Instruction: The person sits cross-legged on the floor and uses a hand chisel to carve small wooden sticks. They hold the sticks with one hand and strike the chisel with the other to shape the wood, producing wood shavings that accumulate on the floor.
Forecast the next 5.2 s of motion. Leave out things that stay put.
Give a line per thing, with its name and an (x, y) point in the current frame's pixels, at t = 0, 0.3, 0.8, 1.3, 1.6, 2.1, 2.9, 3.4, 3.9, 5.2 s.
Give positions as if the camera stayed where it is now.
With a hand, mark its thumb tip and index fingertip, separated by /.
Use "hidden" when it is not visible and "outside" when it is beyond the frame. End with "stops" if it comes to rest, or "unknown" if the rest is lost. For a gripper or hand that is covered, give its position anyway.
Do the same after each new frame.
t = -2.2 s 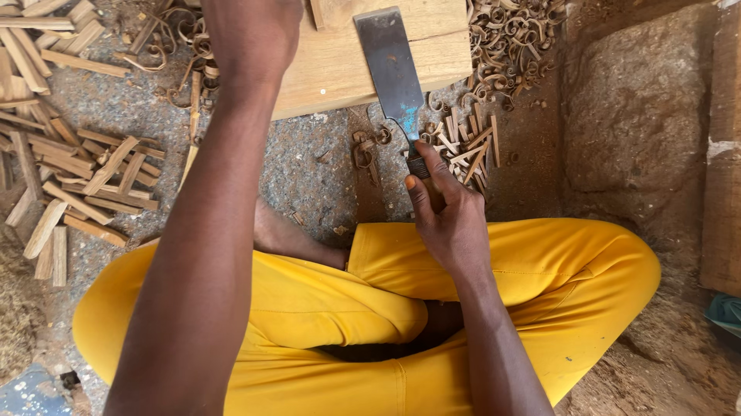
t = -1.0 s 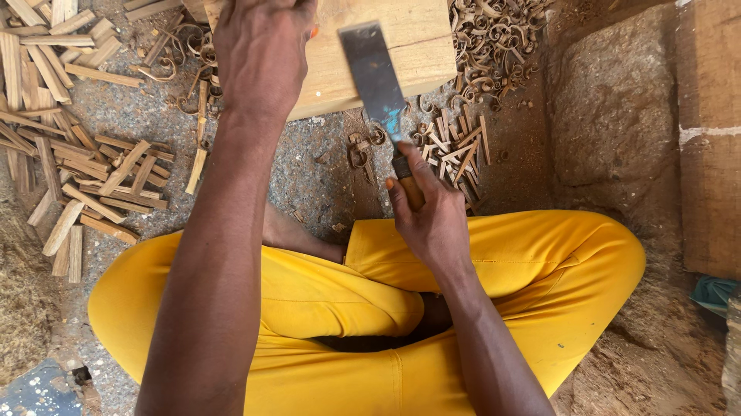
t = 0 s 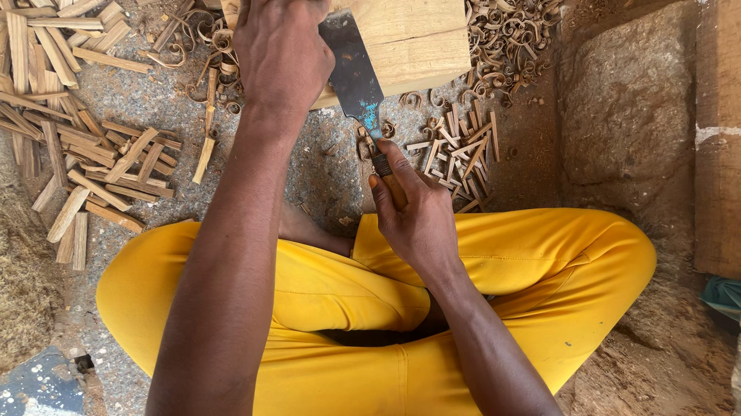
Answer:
wide-blade chisel with wooden handle: (367, 111) (367, 110) (358, 115) (359, 114) (359, 114) (359, 113) (359, 113) (358, 103) (342, 54) (387, 112)
left hand: (310, 32)/(319, 5) (309, 31)/(320, 5) (304, 28)/outside (309, 29)/(315, 5) (310, 30)/(314, 6) (308, 27)/(316, 8) (309, 28)/(315, 6) (358, 101)/(350, 64) (329, 45)/outside (322, 18)/outside
right hand: (374, 181)/(383, 138) (375, 179)/(380, 138) (366, 184)/(372, 144) (366, 182)/(373, 142) (366, 181)/(373, 141) (365, 182)/(374, 143) (366, 179)/(370, 137) (366, 173)/(373, 131) (347, 120)/(353, 85) (387, 175)/(397, 138)

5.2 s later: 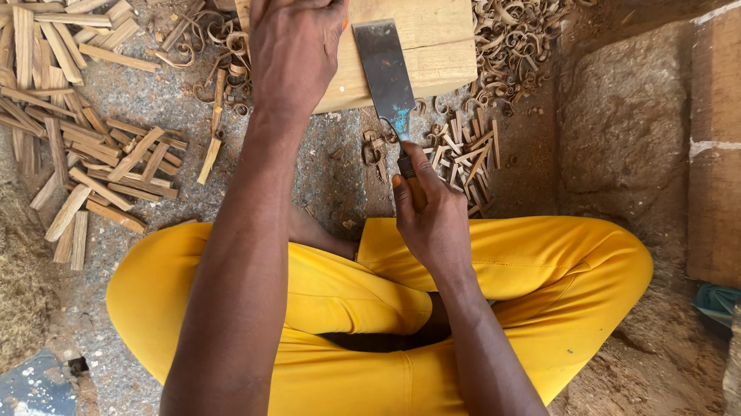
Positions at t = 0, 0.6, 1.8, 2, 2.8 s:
wide-blade chisel with wooden handle: (398, 117) (380, 117) stops
left hand: (334, 22)/(344, 3) (323, 38)/(335, 7) (320, 32)/(329, 13) (319, 32)/(329, 12) (321, 38)/(331, 14)
right hand: (397, 179)/(407, 143) (384, 185)/(394, 148) (385, 174)/(392, 142) (386, 172)/(393, 142) (384, 172)/(386, 139)

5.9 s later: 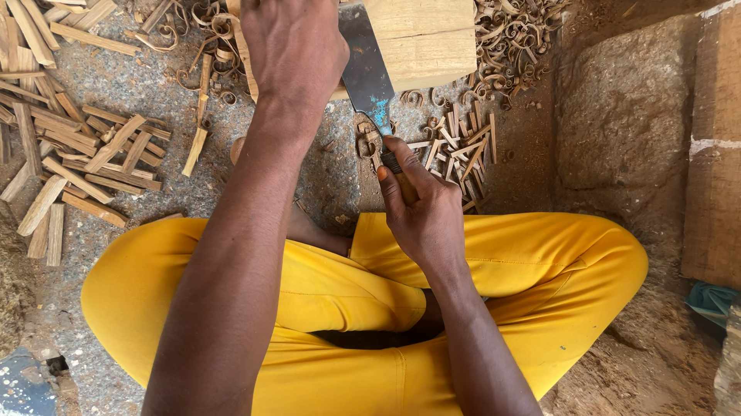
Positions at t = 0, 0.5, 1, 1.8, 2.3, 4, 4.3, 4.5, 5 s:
wide-blade chisel with wooden handle: (377, 106) (381, 104) (382, 102) (354, 52) (408, 100) (382, 105) stops
left hand: (315, 16)/outside (316, 17)/outside (330, 32)/outside (352, 36)/(351, 8) (326, 9)/outside (314, 16)/outside unknown
right hand: (383, 173)/(391, 139) (390, 165)/(397, 135) (392, 162)/(394, 134) (353, 110)/(354, 90) (410, 156)/(421, 126) (387, 176)/(397, 135) stops

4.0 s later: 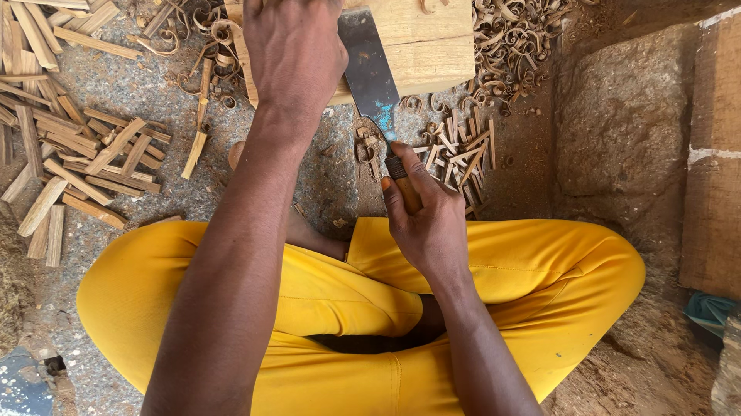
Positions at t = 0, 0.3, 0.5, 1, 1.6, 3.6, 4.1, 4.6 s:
wide-blade chisel with wooden handle: (382, 111) (382, 110) (381, 109) (381, 110) (369, 104) (377, 112) (362, 81) (400, 84)
right hand: (387, 181)/(396, 141) (386, 183)/(396, 142) (385, 182)/(396, 141) (385, 183)/(395, 143) (379, 174)/(386, 132) (380, 182)/(385, 142) (364, 146)/(373, 104) (389, 158)/(400, 126)

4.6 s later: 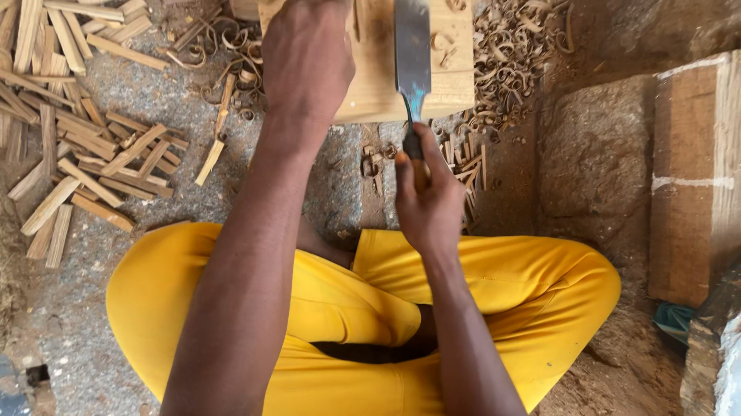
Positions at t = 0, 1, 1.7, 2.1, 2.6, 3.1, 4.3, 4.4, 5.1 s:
wide-blade chisel with wooden handle: (415, 92) (406, 128) (397, 123) (387, 120) (389, 120) (381, 119) (407, 128) (400, 127) (399, 126)
small thin wooden stick: (357, 20) (355, 4) hidden hidden hidden (359, 19) hidden hidden hidden
left hand: (335, 30)/(343, 11) (354, 33)/(353, 15) (336, 34)/(357, 12) (337, 39)/(356, 10) (339, 43)/(355, 10) (371, 84)/(374, 63) (333, 22)/outside (345, 25)/(353, 3) (348, 27)/(352, 15)
right hand: (402, 158)/(412, 131) (400, 192)/(409, 157) (395, 189)/(405, 152) (389, 188)/(398, 151) (389, 187)/(398, 150) (390, 184)/(399, 150) (406, 192)/(418, 163) (399, 194)/(410, 163) (397, 190)/(409, 158)

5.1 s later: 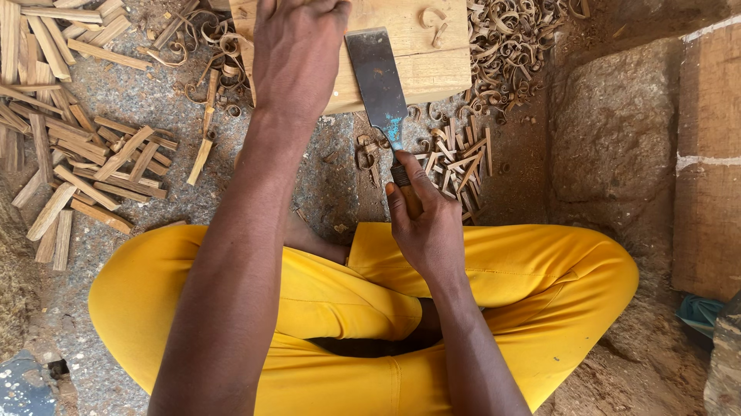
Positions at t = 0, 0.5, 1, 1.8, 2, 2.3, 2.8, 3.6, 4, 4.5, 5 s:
wide-blade chisel with wooden handle: (390, 121) (390, 120) (383, 119) (379, 115) (377, 118) (363, 100) (381, 73) (391, 141) (386, 135) stops
small thin wooden stick: hidden hidden hidden hidden hidden hidden hidden (347, 13) (356, 24) (359, 31) (367, 30)
left hand: (334, 18)/(339, 5) (332, 24)/(334, 1) (314, 29)/outside (319, 30)/(330, 2) (325, 35)/(343, 3) (357, 78)/(356, 62) (329, 21)/outside outside (356, 14)/(350, 6) (353, 2)/outside (356, 9)/(357, 3)
right hand: (391, 189)/(402, 154) (390, 187)/(399, 152) (386, 188)/(396, 152) (385, 182)/(388, 146) (378, 181)/(383, 143) (367, 162)/(378, 122) (382, 141)/(390, 110) (392, 207)/(400, 164) (385, 205)/(392, 159) (382, 201)/(390, 154) (381, 200)/(390, 152)

